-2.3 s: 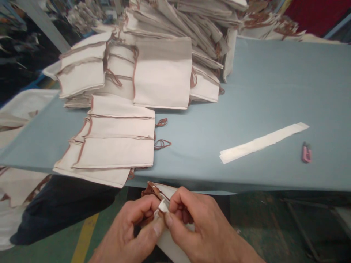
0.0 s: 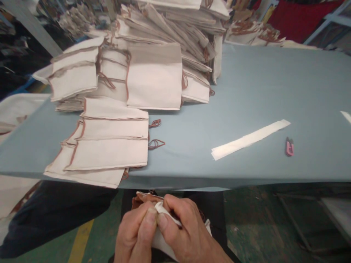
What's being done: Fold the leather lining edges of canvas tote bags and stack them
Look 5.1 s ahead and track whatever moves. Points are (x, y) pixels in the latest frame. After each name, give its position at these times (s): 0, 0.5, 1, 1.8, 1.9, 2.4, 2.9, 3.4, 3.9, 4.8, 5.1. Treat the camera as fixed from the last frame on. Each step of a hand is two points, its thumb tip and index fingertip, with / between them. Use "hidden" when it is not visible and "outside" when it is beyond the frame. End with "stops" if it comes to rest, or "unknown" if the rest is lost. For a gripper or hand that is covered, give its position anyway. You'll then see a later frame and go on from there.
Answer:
canvas tote bag with brown leather lining: (163, 230) (157, 216) (175, 212) (205, 205) stops
single white strip: hidden hidden hidden hidden hidden hidden (250, 139) (252, 138) (251, 138) (255, 134) (280, 115)
right hand: (157, 210)/(162, 227) (162, 212)/(171, 218) (232, 158)/(232, 151) (234, 160)/(222, 148) (228, 163)/(224, 151) (221, 163)/(218, 166) (228, 159)/(224, 164) (232, 155)/(229, 162) (227, 164)/(222, 159) (274, 122)/(267, 124) unknown

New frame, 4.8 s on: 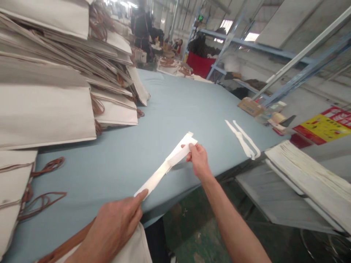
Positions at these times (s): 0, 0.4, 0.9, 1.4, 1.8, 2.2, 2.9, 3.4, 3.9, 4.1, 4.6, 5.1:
canvas tote bag with brown leather lining: (129, 250) (129, 250) (129, 250) outside outside outside outside outside outside outside outside outside
single white strip: (178, 153) (188, 136) (202, 109) (78, 219) (68, 249) outside outside outside outside outside outside outside
left hand: (133, 206)/(145, 194) (133, 206)/(144, 195) (136, 204)/(147, 191) (126, 209)/(137, 207) outside/(83, 224) outside/(39, 261) outside outside outside outside outside outside

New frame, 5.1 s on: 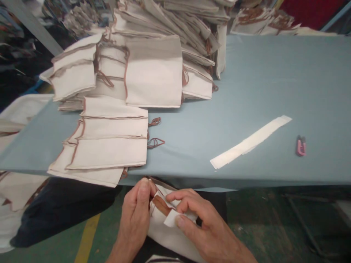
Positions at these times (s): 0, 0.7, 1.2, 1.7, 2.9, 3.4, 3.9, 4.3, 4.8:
canvas tote bag with brown leather lining: (163, 230) (173, 221) (163, 226) (158, 230) (166, 234) stops
single white strip: (175, 217) (198, 246) (181, 217) (172, 216) (170, 218) (169, 217) (169, 216) (171, 214) (172, 213)
left hand: (147, 179)/(151, 203) (165, 202)/(165, 220) (165, 196)/(165, 218) (161, 197)/(153, 222) (163, 223)/(158, 226) (166, 221)/(159, 227) (163, 217)/(161, 225) (162, 217)/(162, 224) (160, 213)/(162, 225)
right hand: (174, 212)/(177, 222) (188, 233)/(196, 248) (180, 214)/(188, 232) (169, 211)/(177, 226) (167, 213)/(169, 225) (166, 213)/(170, 226) (166, 214)/(167, 223) (167, 213)/(168, 221) (167, 211)/(168, 220)

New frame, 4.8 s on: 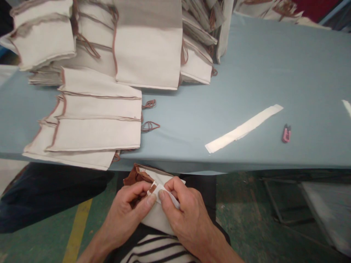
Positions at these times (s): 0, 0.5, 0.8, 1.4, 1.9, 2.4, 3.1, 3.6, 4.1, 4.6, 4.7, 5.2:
canvas tote bag with brown leather lining: (159, 212) (160, 214) (158, 215) (162, 223) (163, 222) (165, 228) (171, 221) (170, 216) (169, 215) (165, 224) (164, 226) (166, 223)
single white strip: (167, 193) (158, 192) (172, 223) (181, 238) (179, 226) (182, 237) (188, 224) (185, 218) (179, 218) (178, 228) (178, 229) (184, 234)
left hand: (155, 193)/(157, 204) (154, 194)/(157, 209) (155, 200)/(154, 216) (160, 210)/(149, 233) (160, 199)/(159, 216) (161, 203)/(151, 227) (171, 196)/(156, 210) (167, 185)/(168, 193) (159, 198)/(177, 186) (153, 203)/(168, 196) (152, 208)/(163, 198) (164, 198)/(157, 217)
right hand: (161, 191)/(163, 199) (158, 192)/(165, 198) (150, 199)/(164, 201) (153, 192)/(168, 218) (184, 154)/(175, 173) (136, 243)/(154, 194) (169, 214)/(189, 199) (178, 190)/(189, 193) (172, 197)/(177, 197) (175, 203)/(176, 204) (181, 202)/(179, 207) (189, 201)/(182, 212)

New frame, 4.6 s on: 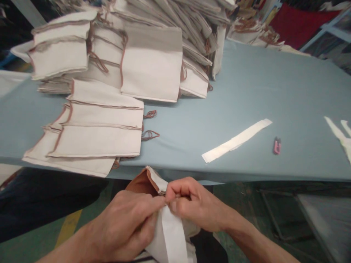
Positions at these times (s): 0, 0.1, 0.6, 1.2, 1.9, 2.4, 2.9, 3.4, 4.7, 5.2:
canvas tote bag with brown leather lining: (162, 232) (161, 234) (163, 231) (164, 237) (165, 243) (175, 240) (174, 241) (171, 244) (178, 231) (172, 223)
single white strip: (174, 236) (175, 238) (180, 242) (177, 247) (181, 252) (178, 254) (170, 251) (170, 256) hidden hidden
left hand: (151, 211)/(166, 204) (150, 216)/(161, 206) (162, 205)/(155, 225) (155, 212)/(143, 229) (163, 214)/(165, 224) (166, 216)/(153, 239) (163, 215)/(146, 231) (161, 226)/(148, 241) unknown
right hand: (172, 211)/(173, 213) (178, 210)/(176, 215) (185, 209)/(179, 220) (176, 209)/(173, 227) (171, 208)/(172, 219) (182, 217)/(183, 225) (169, 216)/(184, 228) (174, 221)/(181, 239) (193, 237)/(187, 221) (187, 171)/(182, 192)

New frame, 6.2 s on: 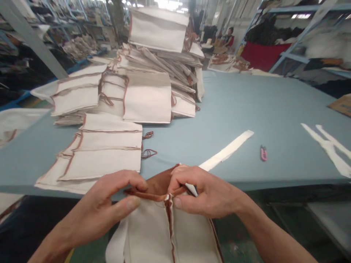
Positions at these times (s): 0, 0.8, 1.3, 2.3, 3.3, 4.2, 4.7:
canvas tote bag with brown leather lining: (162, 230) (158, 238) (152, 236) (149, 240) (156, 232) (160, 214) (165, 227)
single white strip: (116, 245) (104, 259) (100, 256) hidden hidden hidden hidden
left hand: (137, 195)/(143, 198) (154, 198)/(151, 209) (144, 195)/(142, 206) (146, 191)/(147, 201) (137, 195)/(157, 197) (161, 187)/(157, 202) unknown
right hand: (173, 200)/(179, 205) (165, 200)/(169, 201) (162, 190)/(156, 195) (156, 197)/(156, 194) (163, 195)/(163, 199) (180, 195)/(174, 203) (168, 211)/(178, 223)

